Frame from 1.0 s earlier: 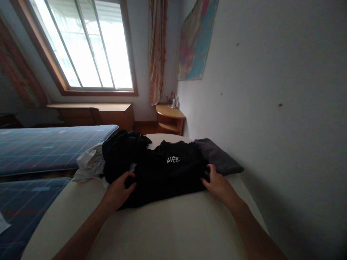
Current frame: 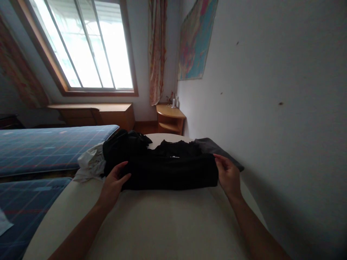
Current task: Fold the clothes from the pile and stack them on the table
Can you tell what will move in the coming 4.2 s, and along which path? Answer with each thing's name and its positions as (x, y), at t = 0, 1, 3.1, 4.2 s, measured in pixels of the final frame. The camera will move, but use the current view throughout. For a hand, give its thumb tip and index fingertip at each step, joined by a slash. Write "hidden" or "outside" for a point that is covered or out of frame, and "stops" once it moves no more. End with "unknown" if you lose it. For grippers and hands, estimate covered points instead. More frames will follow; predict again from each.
black T-shirt with white LIFE print: (171, 168) (170, 171) (177, 197) (174, 198)
left hand: (130, 173)/(128, 162) (146, 194)/(150, 191) outside outside/(198, 252)
right hand: (216, 159)/(213, 156) (194, 183)/(193, 185) (237, 253)/(238, 259) outside/(198, 224)

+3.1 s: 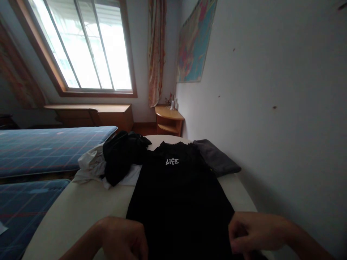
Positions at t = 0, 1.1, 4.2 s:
black T-shirt with white LIFE print: (177, 196) (174, 198) (169, 192)
left hand: outside outside/(197, 250) (162, 165)/(159, 158)
right hand: (235, 249)/(236, 257) outside/(198, 223) (161, 252)/(158, 253)

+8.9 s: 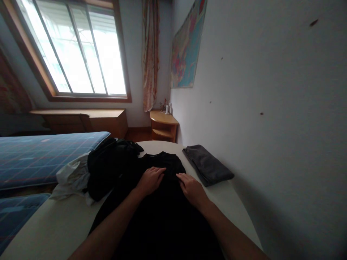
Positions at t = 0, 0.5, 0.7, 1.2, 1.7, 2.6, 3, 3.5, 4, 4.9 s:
black T-shirt with white LIFE print: (160, 205) (158, 200) (158, 198) (158, 198) (158, 199) (158, 202) (157, 203) (158, 200) (158, 199) (158, 195)
left hand: (163, 174)/(167, 169) (177, 161)/(178, 155) (175, 159)/(180, 153) (175, 158)/(179, 154) (176, 160)/(175, 153) (169, 175)/(170, 168) (163, 172)/(162, 165) (142, 160)/(144, 160) (142, 154)/(144, 156) (149, 153)/(150, 153)
right hand: (181, 181)/(175, 174) (191, 187)/(184, 173) (191, 187)/(185, 179) (182, 182)/(184, 180) (179, 186)/(178, 175) (176, 183)/(181, 176) (170, 169)/(172, 161) (169, 168)/(173, 162) (170, 167)/(179, 160) (159, 158)/(163, 152)

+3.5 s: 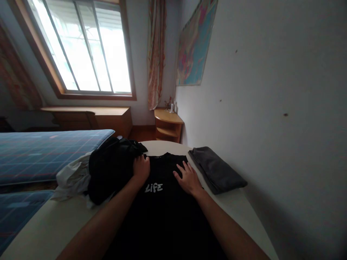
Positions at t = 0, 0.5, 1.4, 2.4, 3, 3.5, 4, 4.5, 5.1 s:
left hand: (146, 162)/(147, 162) (146, 155)/(148, 157) (153, 155)/(154, 154) (180, 185)/(181, 173) (184, 188)/(188, 178) (181, 179)/(184, 177) (177, 178)/(178, 170) (179, 172)/(178, 163) (175, 163)/(175, 155)
right hand: (174, 172)/(178, 165) (175, 171)/(184, 163) (164, 159)/(167, 153) (186, 175)/(185, 169) (198, 183)/(196, 178) (184, 197)/(180, 191) (181, 201)/(178, 195) (185, 209)/(181, 200) (179, 206)/(173, 193)

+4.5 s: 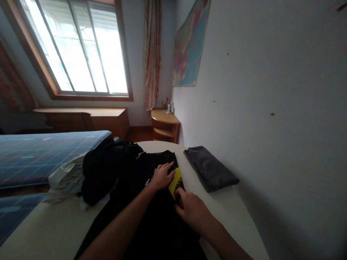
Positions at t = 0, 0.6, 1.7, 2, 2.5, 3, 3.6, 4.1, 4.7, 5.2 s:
black T-shirt with white LIFE print: (153, 205) (152, 203) (146, 228) (142, 239) (143, 231) (140, 233) (141, 220) (142, 209) stops
left hand: (174, 171)/(173, 163) (170, 163)/(170, 154) (169, 186)/(167, 173) (166, 180)/(166, 171) (164, 184)/(167, 177) (163, 187)/(167, 182) (161, 189)/(164, 183) (157, 184)/(158, 183) (158, 183)/(160, 182) (158, 189)/(162, 186)
right hand: (179, 206)/(176, 198) (172, 204)/(167, 192) outside outside outside outside (168, 182)/(168, 182) (162, 163)/(164, 158) (168, 158)/(165, 156) (162, 160)/(167, 155)

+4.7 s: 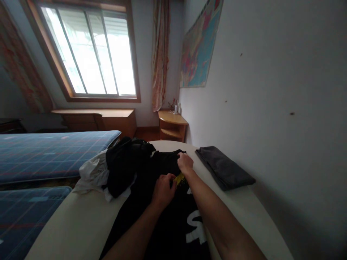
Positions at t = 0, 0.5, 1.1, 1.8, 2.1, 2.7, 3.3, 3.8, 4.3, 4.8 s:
black T-shirt with white LIFE print: (159, 204) (159, 204) (164, 206) (164, 206) (164, 205) (178, 204) stops
left hand: (175, 180)/(176, 179) (175, 185)/(178, 182) outside/(220, 245) outside outside outside (157, 170)/(155, 162) (146, 162)/(143, 161) (148, 180)/(152, 165) (135, 160)/(138, 161)
right hand: (181, 157)/(178, 155) (176, 158)/(180, 154) (178, 164)/(182, 158) (194, 162)/(194, 162) (192, 163)/(192, 164) (199, 160)/(199, 159) (176, 168)/(177, 166) (170, 175)/(170, 166) (170, 176)/(170, 167) (162, 170)/(160, 161)

